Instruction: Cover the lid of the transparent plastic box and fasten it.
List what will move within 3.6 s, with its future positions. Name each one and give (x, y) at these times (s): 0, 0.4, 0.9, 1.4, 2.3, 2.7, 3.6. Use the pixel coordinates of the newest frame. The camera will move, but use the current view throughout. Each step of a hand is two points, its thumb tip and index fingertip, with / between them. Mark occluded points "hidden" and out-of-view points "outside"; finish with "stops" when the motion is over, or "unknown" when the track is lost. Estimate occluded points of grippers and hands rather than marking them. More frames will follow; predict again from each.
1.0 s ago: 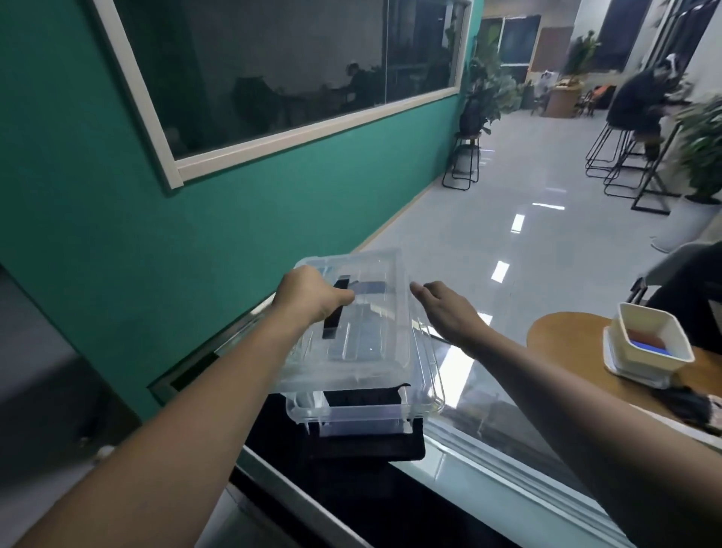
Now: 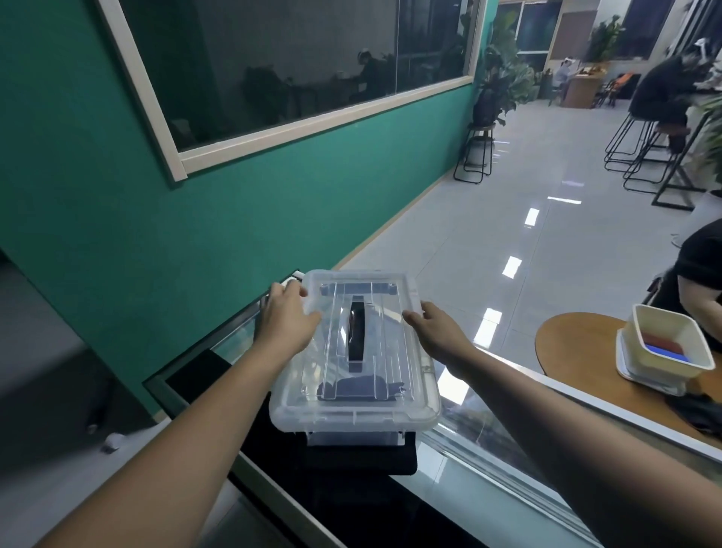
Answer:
clear plastic lid with black handle: (355, 345) (342, 344) (339, 331) (342, 326) stops
transparent plastic box with black latches: (357, 386) (337, 381) (340, 372) stops
left hand: (318, 310)/(305, 297) (306, 305)/(300, 302) (339, 277)/(347, 272) (288, 284)/(287, 275) (254, 331)/(274, 344) (262, 331)/(253, 332) (259, 326)/(245, 308)
right hand: (405, 308)/(412, 308) (412, 315)/(412, 327) (373, 356)/(367, 377) (422, 349)/(424, 388) (418, 295)/(410, 302) (395, 305)/(407, 299) (407, 294)/(416, 298)

